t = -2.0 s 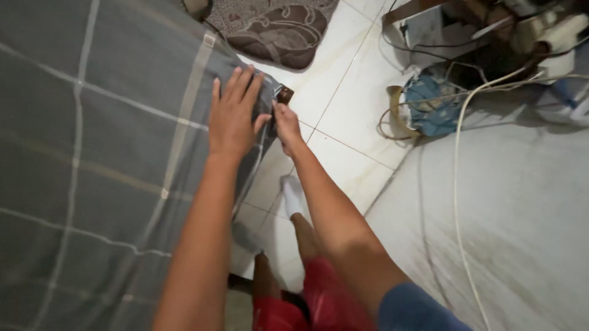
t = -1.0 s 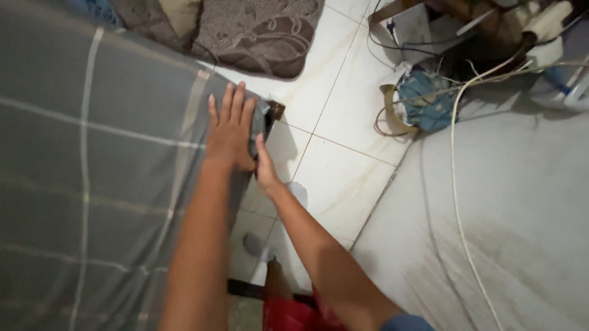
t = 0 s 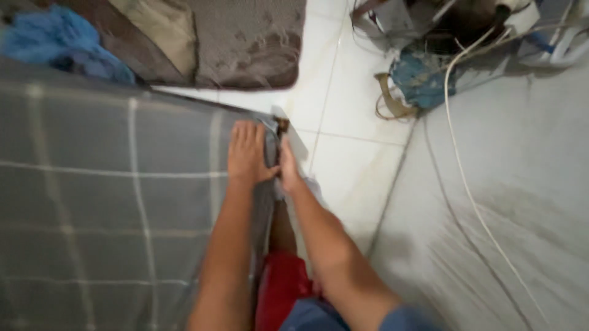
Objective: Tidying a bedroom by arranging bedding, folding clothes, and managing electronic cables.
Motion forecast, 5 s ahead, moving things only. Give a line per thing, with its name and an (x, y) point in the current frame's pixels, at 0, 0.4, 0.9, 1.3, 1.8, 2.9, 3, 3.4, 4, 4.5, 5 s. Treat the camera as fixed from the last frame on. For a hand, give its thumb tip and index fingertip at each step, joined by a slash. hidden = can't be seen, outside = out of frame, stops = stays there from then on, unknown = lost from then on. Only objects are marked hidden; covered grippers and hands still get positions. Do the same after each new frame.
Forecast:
gray plaid bed sheet: (120, 207) (120, 201) (97, 208) (85, 203) (72, 213) (94, 200) (94, 197) (85, 199) (118, 191) (113, 192) (118, 200)
left hand: (273, 172)/(256, 125) (277, 141)/(253, 144) (270, 166)/(250, 161) (258, 149)/(257, 137) (257, 167)/(251, 156) (256, 145)/(255, 144) (251, 145)/(248, 146) (243, 156)/(243, 151) (266, 126)/(262, 127) (251, 142)/(248, 138) (249, 142)/(247, 139)
right hand: (286, 139)/(272, 141) (278, 160)/(275, 152) (281, 139)/(260, 143) (276, 145)/(262, 145) (280, 146)/(255, 154) (265, 169)/(262, 167) (260, 173)/(269, 169) (262, 173)/(268, 166) (270, 163)/(267, 166) (265, 161)/(255, 163) (275, 168)/(273, 167)

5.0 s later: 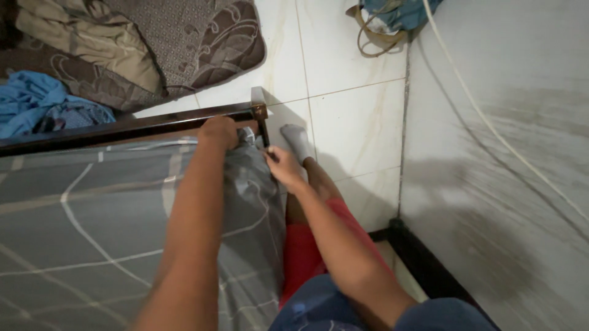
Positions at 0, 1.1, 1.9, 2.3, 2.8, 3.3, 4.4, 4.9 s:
gray plaid bed sheet: (129, 234) (114, 242) (118, 243) (116, 247) (118, 244) (125, 230) (109, 242) (136, 227)
left hand: (231, 135)/(228, 133) (227, 133)/(222, 134) (231, 136)/(227, 136) (240, 134)/(228, 136) (253, 150)/(246, 132) (251, 142)/(245, 127) (236, 140)/(234, 131) (233, 134)/(231, 128)
right hand: (264, 153)/(263, 151) (262, 148)/(257, 146) (275, 156)/(265, 163) (269, 173)/(261, 182) (276, 192)/(261, 185) (270, 155)/(262, 156) (263, 135)/(258, 120) (251, 136)/(251, 131)

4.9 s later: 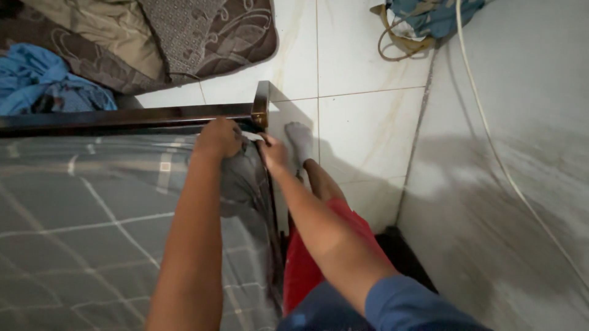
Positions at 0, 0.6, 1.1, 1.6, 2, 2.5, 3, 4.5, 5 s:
gray plaid bed sheet: (129, 230) (143, 219) (125, 226) (121, 233) (112, 251) (96, 245) (88, 266) (99, 239) (112, 226)
left hand: (238, 142)/(237, 135) (241, 133)/(231, 125) (244, 143)/(229, 129) (245, 140)/(230, 125) (242, 158)/(236, 132) (270, 159)/(258, 147) (275, 172)/(260, 157) (244, 163)/(239, 147) (247, 140)/(249, 136)
right hand: (258, 140)/(258, 134) (256, 134)/(258, 127) (260, 137)/(261, 126) (259, 127)/(255, 125) (257, 124)/(261, 131) (264, 143)/(264, 143) (267, 156)/(270, 155) (275, 149)/(270, 157) (275, 155)/(262, 158)

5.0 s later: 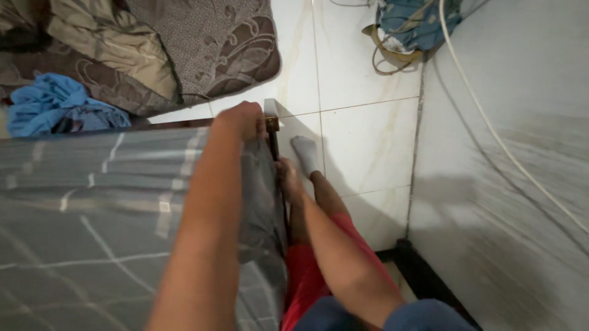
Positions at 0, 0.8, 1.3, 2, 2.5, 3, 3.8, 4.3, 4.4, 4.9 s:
gray plaid bed sheet: (129, 230) (134, 230) (136, 222) (129, 230) (121, 239) (130, 240) (147, 231) (150, 239) (154, 241) (196, 260)
left hand: (261, 139)/(262, 136) (274, 138)/(265, 137) (272, 146)/(270, 139) (269, 129)/(258, 132) (263, 152)/(261, 145) (264, 129)/(259, 131) (268, 118)/(259, 124) (270, 164)/(259, 150) (276, 191)/(272, 176) (296, 213)/(285, 199)
right hand: (286, 159)/(273, 163) (276, 157)/(272, 158) (273, 149)/(266, 155) (281, 154)/(278, 146) (270, 153)/(262, 150) (270, 142)/(268, 137) (273, 154)/(275, 143) (284, 164)/(274, 169) (279, 170)/(270, 173) (283, 174)/(279, 165)

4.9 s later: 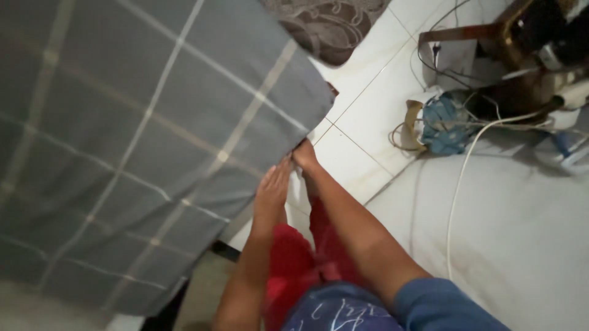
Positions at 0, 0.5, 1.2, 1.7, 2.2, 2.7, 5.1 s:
gray plaid bed sheet: (147, 138) (179, 177) (199, 180) (204, 165) (216, 153) (216, 150) (201, 191)
left hand: (283, 179)/(287, 160) (287, 181)/(286, 163) (300, 163)/(281, 137) (308, 156)/(290, 124) (298, 151)/(289, 119) (308, 132)/(305, 115) (224, 250)/(207, 245)
right hand: (290, 140)/(291, 132) (306, 143)/(306, 142) (309, 148)/(300, 123) (298, 127)/(298, 113) (329, 132)/(314, 107) (331, 130)/(319, 108) (253, 203)/(240, 193)

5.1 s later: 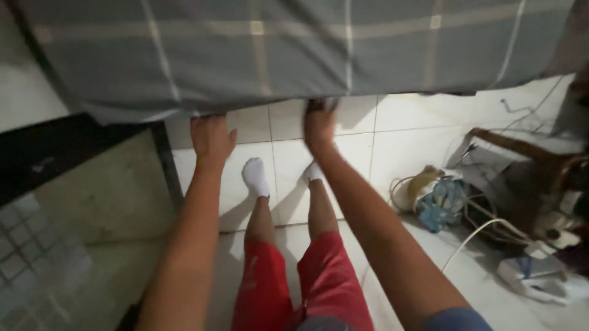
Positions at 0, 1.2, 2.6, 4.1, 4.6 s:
gray plaid bed sheet: (285, 51) (294, 54) (304, 36) (287, 21) (281, 3)
left hand: (236, 132)/(221, 111) (216, 124)/(220, 99) (224, 142)/(208, 112) (162, 103)/(178, 100) (129, 95)/(143, 90)
right hand: (310, 115)/(311, 94) (250, 143)/(248, 98) (260, 130)/(280, 97) (188, 148)/(183, 115) (122, 130)/(119, 110)

